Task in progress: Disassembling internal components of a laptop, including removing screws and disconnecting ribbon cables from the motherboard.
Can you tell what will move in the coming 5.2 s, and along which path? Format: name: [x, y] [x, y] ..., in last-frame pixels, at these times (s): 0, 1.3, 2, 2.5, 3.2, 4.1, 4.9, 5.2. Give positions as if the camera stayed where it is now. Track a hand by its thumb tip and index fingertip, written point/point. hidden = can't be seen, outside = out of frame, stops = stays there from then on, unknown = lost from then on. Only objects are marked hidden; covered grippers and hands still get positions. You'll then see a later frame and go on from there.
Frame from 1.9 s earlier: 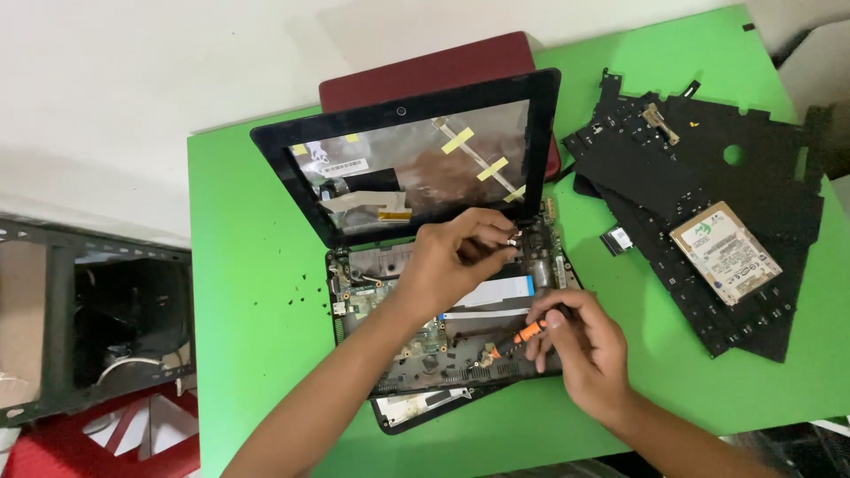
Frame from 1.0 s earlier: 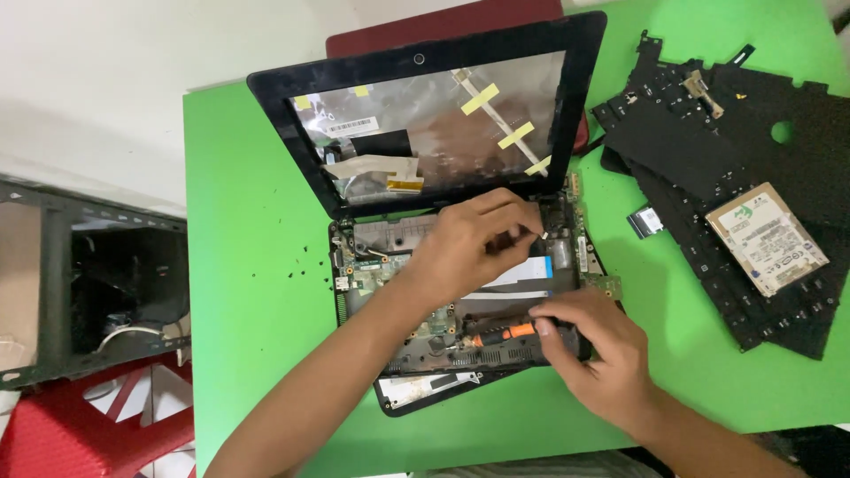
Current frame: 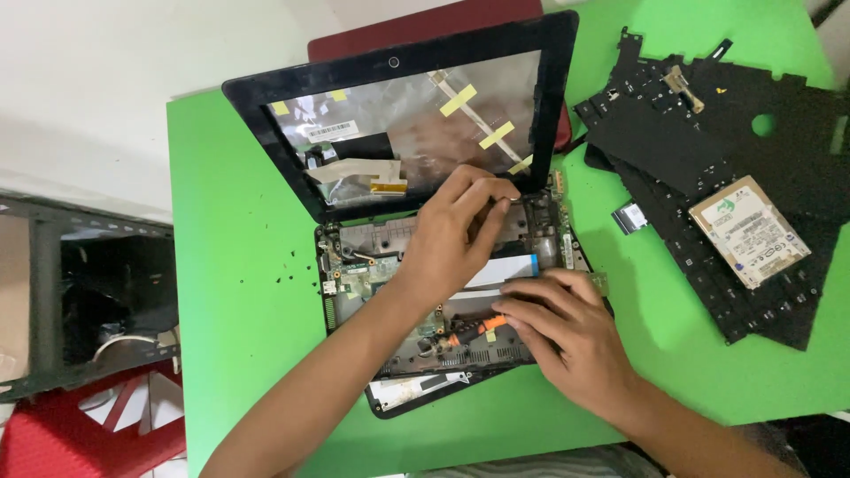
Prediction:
orange and black screwdriver: [481, 327] [487, 329] [487, 329] [487, 329] [487, 329] [502, 324] [483, 344] [483, 344]
green L-shaped port circuit board: [567, 244] [571, 244] [608, 251] [609, 258] [588, 264] [552, 277] stops
thin cable with small white connector: [513, 199] [509, 201] [513, 203] [515, 203] [516, 205] [519, 220] [517, 226] [505, 197]
left hand: [504, 199]/[516, 196] [499, 207]/[509, 202] [503, 211]/[512, 207] [505, 210]/[514, 206] [507, 211]/[515, 207] [510, 344]/[495, 298] [516, 239]/[516, 214] [510, 206]/[507, 197]
right hand: [510, 318]/[496, 300] [564, 212]/[569, 206] [609, 230]/[599, 214] [614, 236]/[574, 210] [603, 223]/[562, 220] [553, 259]/[560, 208] [539, 269]/[548, 238] [537, 273]/[541, 244]

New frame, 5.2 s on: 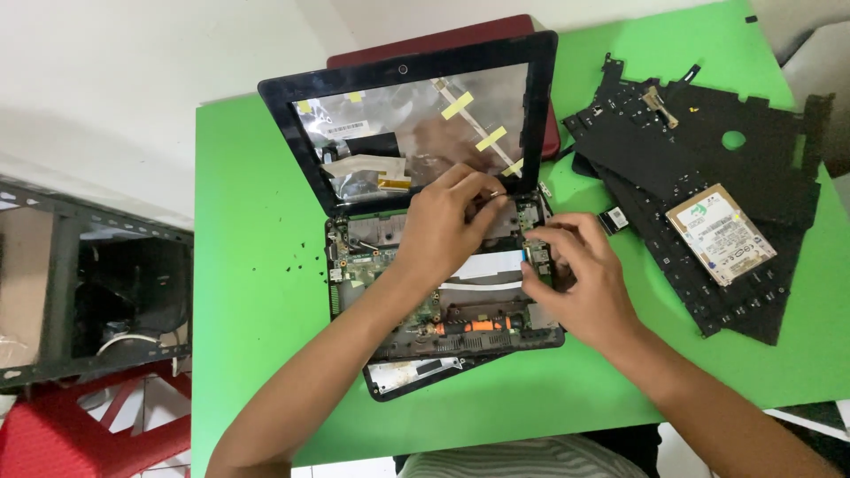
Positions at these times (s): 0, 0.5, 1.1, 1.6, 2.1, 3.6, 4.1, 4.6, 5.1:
thin cable with small white connector: [498, 194] [501, 200] [498, 199] [494, 194] [496, 197] [496, 197] [495, 199] [496, 199] [507, 209]
left hand: [502, 200]/[500, 193] [507, 204]/[500, 200] [505, 201]/[497, 202] [501, 197]/[493, 197] [504, 203]/[497, 201] [503, 201]/[497, 197] [504, 203]/[496, 200] [503, 204]/[494, 201] [508, 333]/[490, 305]
right hand: [526, 263]/[530, 236] [525, 262]/[522, 242] [521, 264]/[522, 233] [525, 263]/[523, 229] [526, 263]/[523, 229] [527, 262]/[521, 230] [522, 261]/[521, 233] [538, 251]/[531, 221] [537, 256]/[528, 225]

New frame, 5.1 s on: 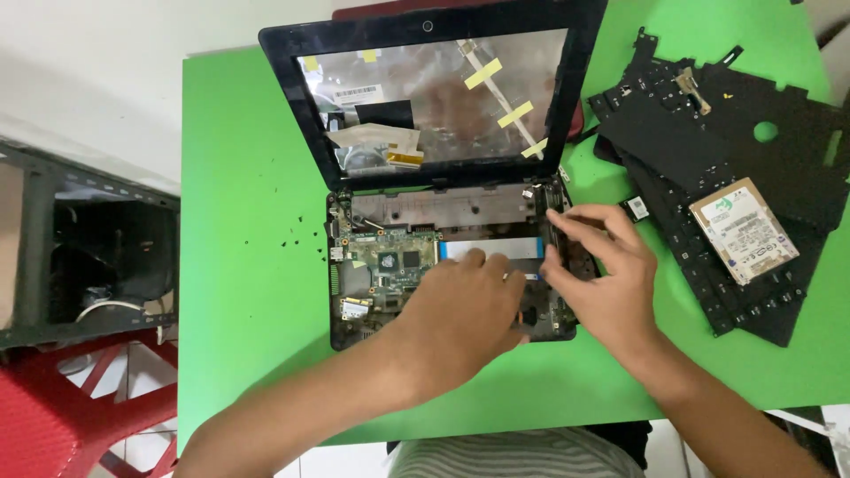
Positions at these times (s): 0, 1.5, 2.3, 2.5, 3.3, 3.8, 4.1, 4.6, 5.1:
thin cable with small white connector: [527, 194] [518, 174] stops
left hand: [518, 325]/[500, 295] [527, 175]/[522, 173] stops
right hand: [555, 246]/[550, 213] [544, 246]/[536, 214] [535, 251]/[536, 224] [536, 256]/[538, 224] [538, 294]/[535, 212] [551, 335]/[528, 235] [552, 324]/[536, 277] [550, 325]/[544, 296] [544, 319]/[544, 294]

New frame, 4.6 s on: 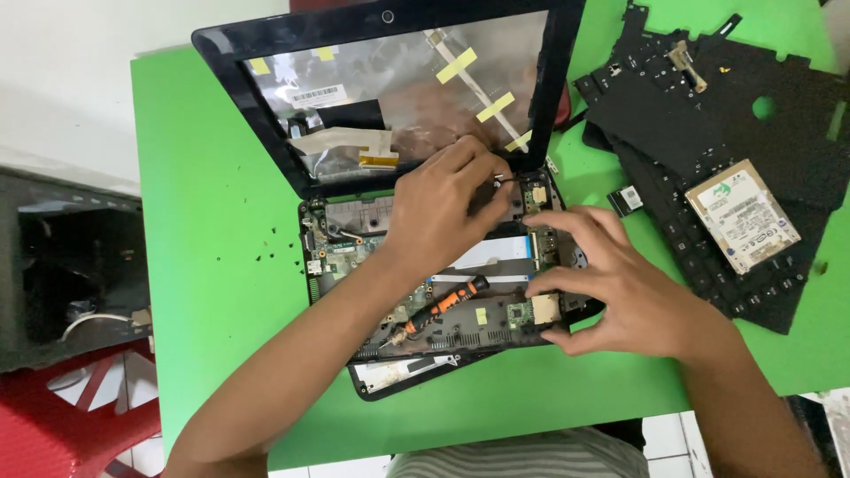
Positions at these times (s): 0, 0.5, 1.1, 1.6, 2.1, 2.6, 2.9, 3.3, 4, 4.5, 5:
green L-shaped port circuit board: [543, 252] [541, 252] [540, 255] [541, 254] [541, 255] [542, 254] [542, 253] [540, 253] [539, 255] [661, 215] [632, 250]
thin cable with small white connector: [499, 181] [499, 181] hidden hidden hidden [516, 213] [516, 213] [515, 205] [500, 184] [496, 176] [493, 173]
left hand: [509, 181]/[504, 175] [508, 181]/[502, 176] [521, 257]/[536, 195] [526, 264]/[536, 200] [521, 258]/[533, 202] [529, 243]/[535, 194] [530, 231]/[533, 186] [515, 212]/[529, 180] [505, 194]/[512, 174] [497, 188]/[507, 168] [496, 185]/[501, 160]
right hand: [543, 332]/[535, 303] [536, 325]/[534, 300] [572, 269]/[546, 244] [589, 240]/[564, 224] [576, 251]/[559, 239] [571, 249]/[556, 239] [562, 253]/[556, 240] [545, 267]/[545, 198] [532, 263]/[541, 225] [668, 208]/[677, 170] [633, 233]/[586, 203]

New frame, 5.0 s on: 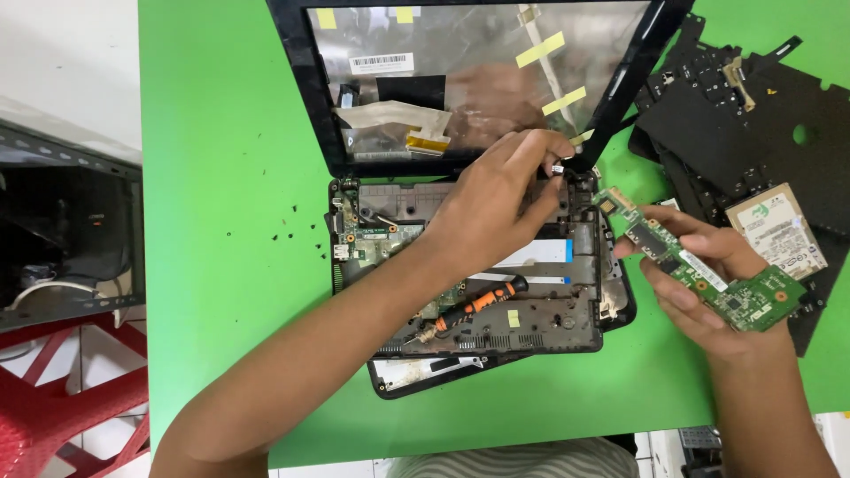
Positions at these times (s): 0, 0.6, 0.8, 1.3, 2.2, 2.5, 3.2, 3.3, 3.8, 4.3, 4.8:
green L-shaped port circuit board: [681, 262] [651, 258] [631, 270] [610, 271] [615, 261] [603, 262] [621, 268] [622, 268] [641, 287] [606, 257] [585, 256]
thin cable with small white connector: [558, 169] [559, 171] [560, 171] [562, 171] [564, 170] [564, 170] [593, 188] [590, 189] [596, 184] [593, 186] hidden
left hand: [557, 182]/[565, 156] [558, 182]/[567, 159] [559, 182]/[569, 158] [561, 184]/[570, 160] [561, 184]/[573, 158] [559, 183]/[571, 160] [587, 176]/[580, 186] [584, 179]/[565, 198] [588, 193]/[571, 204] [583, 194]/[574, 201] [577, 207]/[594, 188]
right hand: [684, 245]/[635, 210] [661, 253]/[632, 212] [621, 260]/[614, 215] [599, 253]/[596, 223] [627, 288]/[628, 297] [617, 286]/[607, 293] [636, 282]/[640, 294] [636, 281]/[640, 294] [673, 298]/[669, 275] [615, 263]/[616, 215] [587, 258]/[604, 210]

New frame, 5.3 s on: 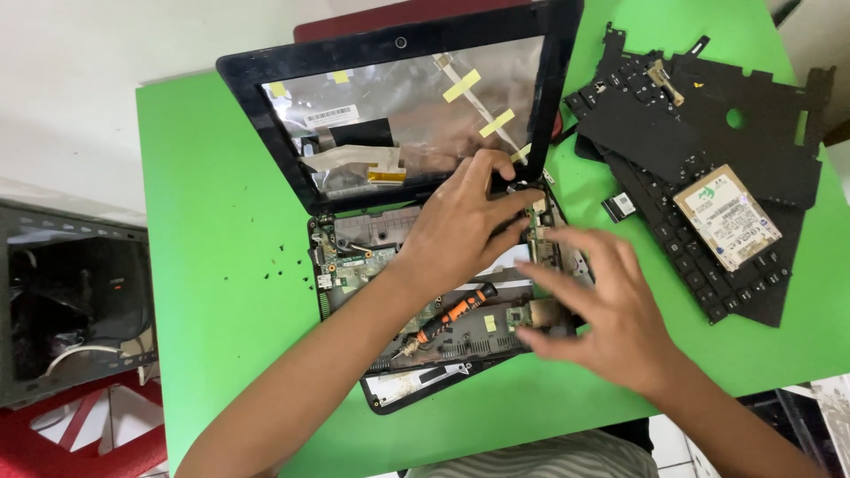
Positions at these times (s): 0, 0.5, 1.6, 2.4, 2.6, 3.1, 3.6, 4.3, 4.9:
left hand: [528, 217]/[537, 200] [528, 217]/[530, 193] [523, 219]/[526, 195] [531, 250]/[533, 221] [533, 254]/[535, 225] [533, 236]/[534, 226] [540, 243]/[538, 232] stops
right hand: [514, 330]/[519, 263] [521, 330]/[523, 299] [551, 291]/[552, 255] [563, 269]/[563, 241] [563, 267]/[565, 227] [566, 271]/[558, 234] [570, 276]/[559, 228] [587, 261]/[560, 236] [585, 283]/[563, 248]

